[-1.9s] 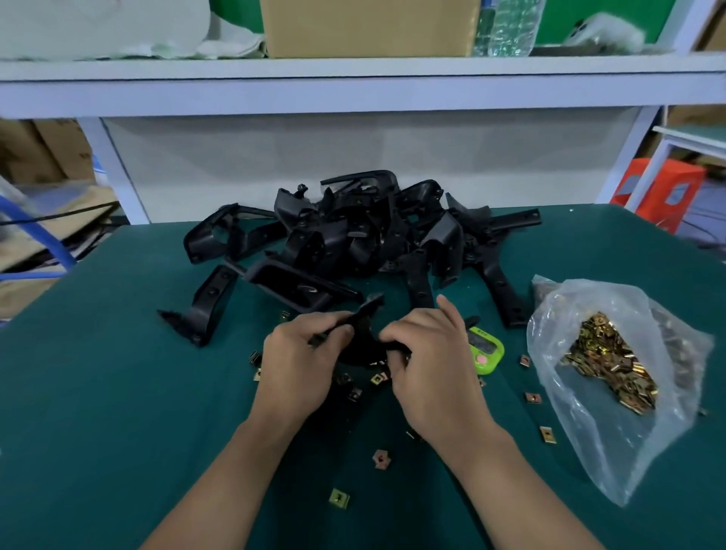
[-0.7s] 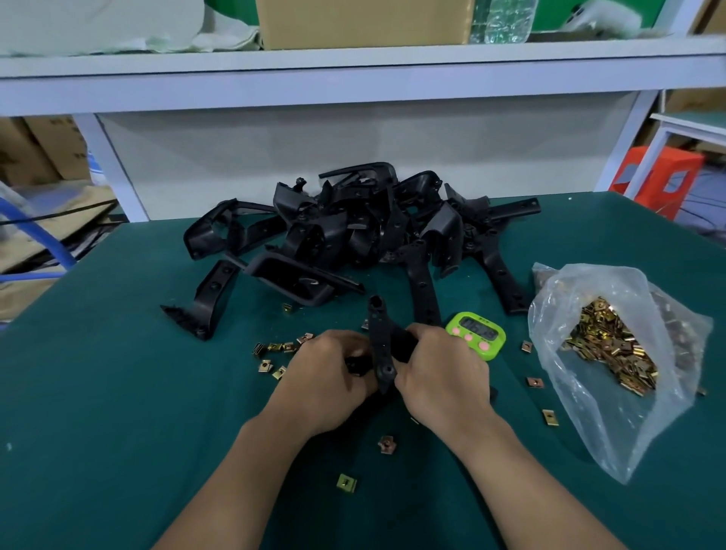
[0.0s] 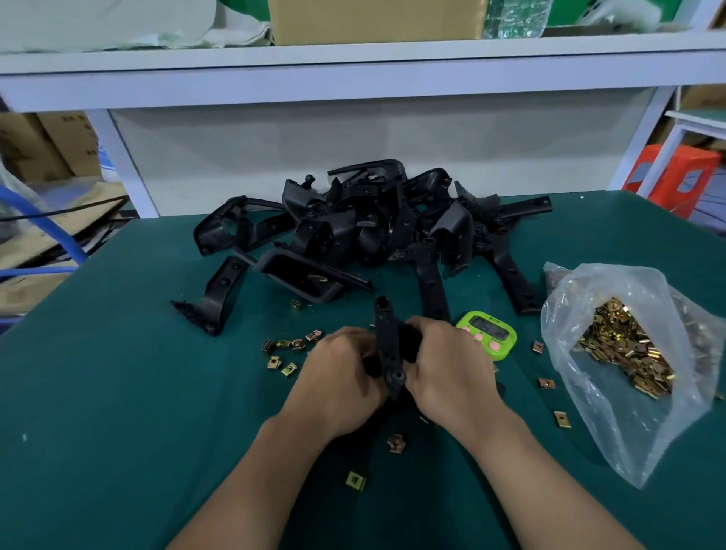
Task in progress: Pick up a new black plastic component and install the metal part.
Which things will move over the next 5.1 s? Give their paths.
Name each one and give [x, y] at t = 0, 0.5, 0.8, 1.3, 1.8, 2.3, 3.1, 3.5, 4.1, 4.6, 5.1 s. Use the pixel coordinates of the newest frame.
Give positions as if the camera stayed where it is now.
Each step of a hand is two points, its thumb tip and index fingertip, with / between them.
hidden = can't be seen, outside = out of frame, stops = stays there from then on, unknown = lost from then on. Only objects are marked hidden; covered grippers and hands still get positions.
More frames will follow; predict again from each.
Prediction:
black plastic angled bracket: [396, 342] [415, 330] [436, 320] [439, 323] [419, 337] [400, 349] [406, 346] [407, 344] [412, 344] [409, 344] [404, 347]
left hand: [392, 366]/[384, 372] [401, 366]/[402, 347] [406, 366]/[403, 335] [407, 375]/[421, 353] [388, 336]/[396, 345] [366, 349]/[372, 335] [367, 329]/[367, 328] [367, 327]/[368, 321] [376, 343]/[383, 341] [372, 338]/[380, 343] [376, 336]/[386, 350]
right hand: [404, 355]/[404, 347] [411, 345]/[414, 345] [424, 340]/[417, 332] [441, 340]/[431, 332] [410, 351]/[407, 354] [411, 367]/[407, 354] [408, 360]/[412, 352] [414, 357]/[417, 349] [445, 356]/[432, 350] stops

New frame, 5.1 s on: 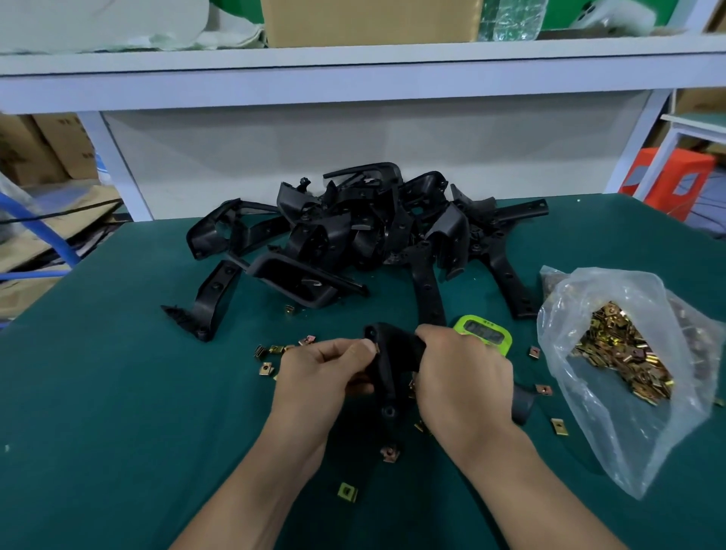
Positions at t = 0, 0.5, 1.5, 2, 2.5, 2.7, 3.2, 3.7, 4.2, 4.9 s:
black plastic angled bracket: [398, 354] [388, 344] [454, 310] [451, 311] [422, 331] [410, 343] [400, 356] [400, 362] [399, 368] [404, 363]
small brass clip nut: [374, 347] [355, 344] [433, 294] [429, 296] [406, 305] [400, 307] [388, 332] [387, 352] [385, 359] [393, 351]
small brass clip nut: hidden hidden [415, 392] [377, 383] [380, 364] [381, 357] hidden hidden hidden hidden
left hand: [370, 343]/[379, 357] [377, 352]/[371, 379] [425, 397]/[418, 374] [396, 381]/[406, 375] [369, 362]/[383, 334] [375, 360]/[388, 349] [380, 359]/[389, 355] [369, 359]/[377, 344] [377, 367]/[389, 372] [378, 358]/[387, 340]
right hand: [439, 365]/[427, 358] [410, 362]/[408, 354] [457, 325]/[468, 322] [453, 327]/[466, 325] [416, 346]/[426, 345] [389, 362]/[400, 372] [385, 370]/[400, 380] [391, 367]/[391, 366] [398, 373]/[411, 382] [395, 366]/[402, 372]

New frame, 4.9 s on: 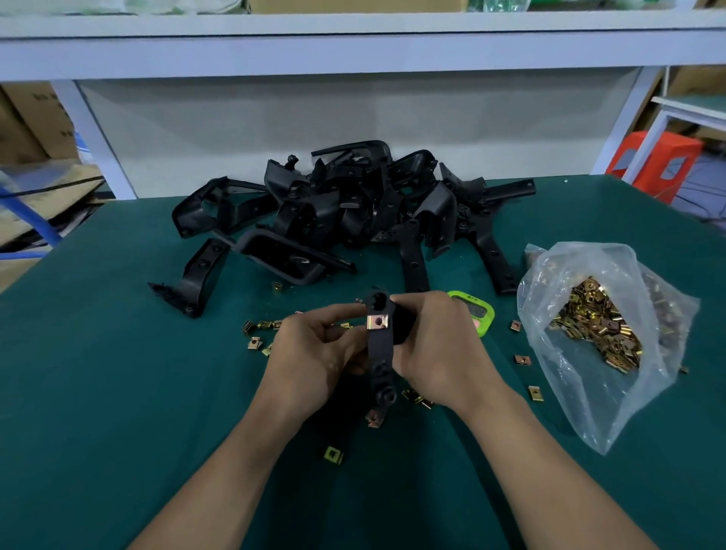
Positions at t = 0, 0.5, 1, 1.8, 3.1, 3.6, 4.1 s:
black plastic angled bracket: [389, 333] [387, 338] [397, 330] [399, 325] [399, 318] [395, 315] [402, 307]
small brass clip nut: [378, 322] [376, 326] [390, 307] [387, 312] [380, 307] [375, 304] [384, 288]
left hand: [365, 331]/[373, 314] [367, 333]/[370, 310] [369, 346]/[374, 330] [356, 346]/[368, 338] [370, 346]/[374, 332] [378, 350]/[364, 319] [380, 321]/[378, 308]
right hand: [380, 336]/[387, 342] [372, 336]/[375, 345] [376, 330]/[370, 331] [391, 336]/[408, 343] [396, 329]/[406, 316] [401, 329]/[411, 327] [398, 319]/[416, 323]

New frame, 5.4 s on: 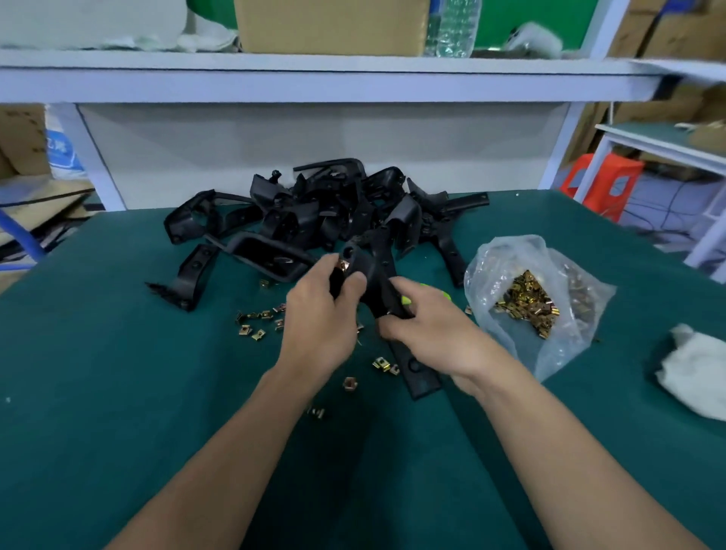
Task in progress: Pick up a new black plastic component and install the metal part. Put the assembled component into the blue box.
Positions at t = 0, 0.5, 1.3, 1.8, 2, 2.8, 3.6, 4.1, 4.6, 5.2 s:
black plastic angled bracket: [380, 289] [682, 383] outside hidden hidden hidden hidden hidden hidden hidden
black plastic angled bracket: [382, 242] [382, 242] [382, 242] [382, 242] [382, 242] [382, 242] [346, 286] [357, 262] [334, 324] [349, 325]
small brass clip nut: [343, 264] [649, 303] hidden hidden hidden hidden hidden hidden hidden hidden
left hand: [355, 271]/[359, 284] [655, 319]/[653, 345] outside outside outside [318, 322]/[307, 307] [314, 325]/[320, 318] [291, 303]/[272, 292] [299, 310]/[277, 294] [308, 301]/[301, 307]
right hand: [382, 327]/[370, 311] [685, 469]/[664, 411] outside outside outside [325, 285]/[332, 249] [370, 335]/[358, 281] [394, 301]/[395, 247] [368, 301]/[360, 283] [337, 336]/[342, 322]

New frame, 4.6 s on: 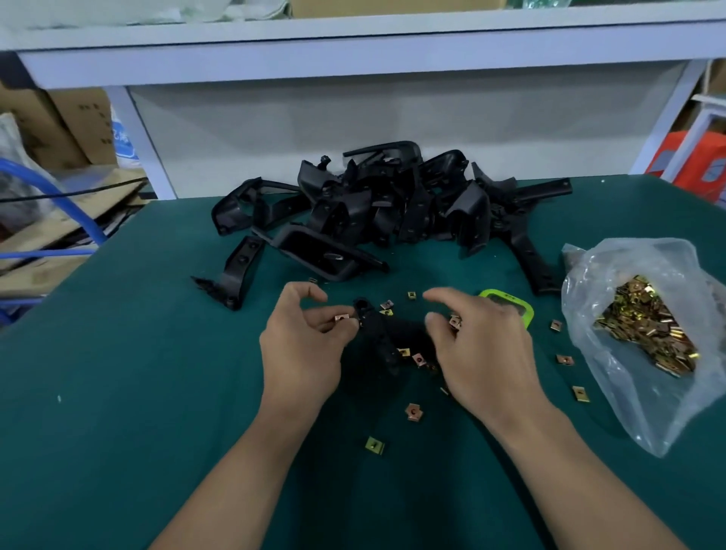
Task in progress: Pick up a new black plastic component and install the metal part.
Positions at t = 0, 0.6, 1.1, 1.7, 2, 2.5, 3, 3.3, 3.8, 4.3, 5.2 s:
black plastic angled bracket: [391, 335] [409, 337] [420, 337] [417, 337] [428, 335] [420, 336] [417, 334] [411, 334] [403, 331] [397, 339] [405, 318]
small brass clip nut: hidden hidden hidden [360, 318] [373, 321] [396, 326] [387, 318] [386, 318] [377, 310] [364, 320] [378, 317]
left hand: [353, 318]/[329, 300] [364, 308]/[356, 316] [339, 297]/[342, 307] [372, 324]/[375, 302] [386, 317]/[405, 330] [393, 316]/[411, 323] [379, 311]/[402, 312] [381, 312]/[389, 317] [373, 306]/[374, 313] [372, 320]/[370, 329] [399, 319]/[391, 334]
right hand: [435, 312]/[425, 290] [396, 350]/[402, 334] [425, 342]/[427, 339] [423, 348]/[428, 344] [436, 349]/[438, 336] [437, 354]/[441, 343] [427, 352]/[437, 344] [418, 348]/[434, 341] [401, 342]/[397, 290] [412, 343]/[391, 295] [413, 335]/[402, 289]

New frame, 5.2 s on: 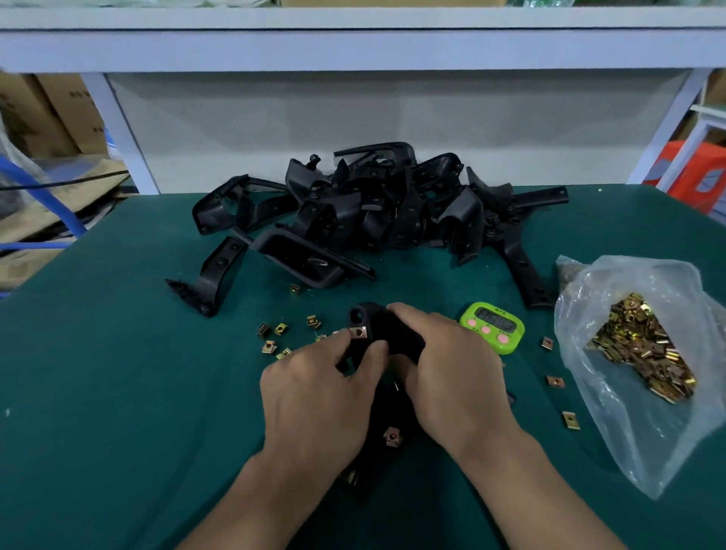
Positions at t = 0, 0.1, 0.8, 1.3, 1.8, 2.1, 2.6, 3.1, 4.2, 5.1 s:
black plastic angled bracket: [389, 332] [391, 329] [432, 317] [428, 319] [431, 317] [431, 318] [415, 325] [408, 331] [402, 328] outside
small brass clip nut: [358, 332] [360, 326] [413, 297] [405, 301] [413, 296] [412, 297] [392, 307] [386, 316] [376, 311] [653, 365]
left hand: [379, 338]/[372, 352] [381, 337]/[376, 345] [375, 369]/[392, 353] [362, 358]/[380, 326] [416, 392]/[412, 380] [380, 347]/[382, 365] [369, 349]/[380, 340] [370, 358]/[375, 345] [391, 355]/[385, 388] [689, 363]/[690, 389]
right hand: [396, 351]/[386, 302] [392, 349]/[386, 299] [433, 331]/[440, 301] [436, 334]/[436, 311] [431, 334]/[438, 308] [431, 334]/[436, 311] [418, 341]/[421, 311] [409, 347]/[415, 302] [404, 347]/[408, 319] outside

